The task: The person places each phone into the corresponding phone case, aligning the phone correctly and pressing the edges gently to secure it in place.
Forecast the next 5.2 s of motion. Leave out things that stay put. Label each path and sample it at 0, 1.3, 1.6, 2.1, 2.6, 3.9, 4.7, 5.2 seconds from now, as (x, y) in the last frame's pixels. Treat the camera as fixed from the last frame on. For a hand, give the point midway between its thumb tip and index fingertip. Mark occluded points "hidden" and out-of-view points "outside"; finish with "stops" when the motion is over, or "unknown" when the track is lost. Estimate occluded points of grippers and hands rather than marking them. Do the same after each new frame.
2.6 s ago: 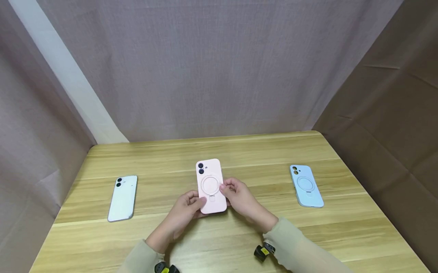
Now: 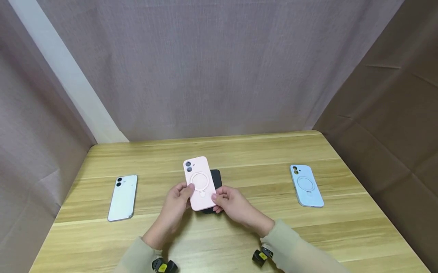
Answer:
phone in pink case: (200, 184) (203, 197) (202, 200) (204, 198) (209, 193) (216, 192) (237, 185) (241, 187)
left hand: (202, 184) (198, 180) (196, 180) (200, 182) (211, 193) (217, 192) (239, 189) (244, 194)
right hand: (219, 197) (219, 195) (218, 197) (220, 195) (223, 192) (232, 187) (251, 182) (255, 182)

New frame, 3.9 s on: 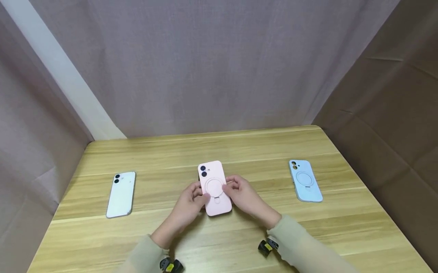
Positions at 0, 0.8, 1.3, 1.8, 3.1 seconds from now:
phone in pink case: (215, 188) (236, 182) (240, 183) stops
left hand: (215, 188) (237, 185) (243, 191) (244, 191) (237, 187)
right hand: (230, 184) (250, 178) (253, 179) (250, 179) (254, 175)

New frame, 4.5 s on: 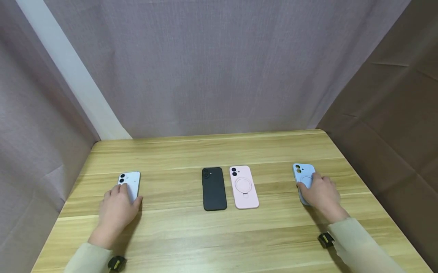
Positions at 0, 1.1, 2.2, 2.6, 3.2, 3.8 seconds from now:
white phone: (127, 193) (128, 192) (134, 188) (137, 189) (145, 193) (164, 195)
light blue phone case: (309, 184) (306, 182) (303, 177) (301, 178) (291, 177) (256, 180)
left hand: (141, 190) (141, 195) (140, 189) (143, 191) (150, 189) (173, 191)
right hand: (313, 179) (310, 177) (310, 175) (313, 170) (303, 169) (268, 172)

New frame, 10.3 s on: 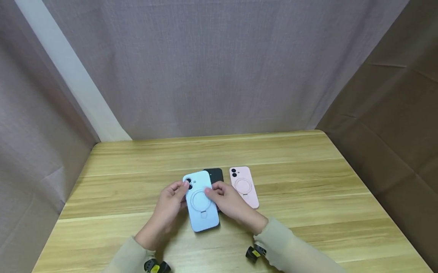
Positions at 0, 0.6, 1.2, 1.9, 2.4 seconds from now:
light blue phone case: (201, 201) (198, 190) (197, 188) (192, 183) (194, 181)
left hand: (198, 183) (196, 181) (200, 188) (196, 185) (205, 194)

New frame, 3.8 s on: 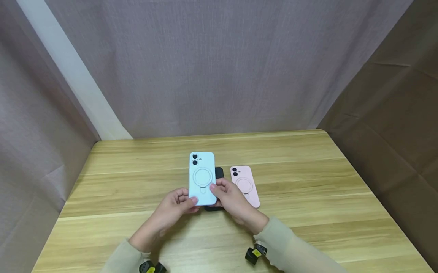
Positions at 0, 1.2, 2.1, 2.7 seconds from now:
light blue phone case: (203, 178) (191, 180) (196, 185) (198, 188)
left hand: (205, 198) (195, 186) (198, 189) (200, 192)
right hand: (218, 185) (210, 198) (212, 187) (212, 185)

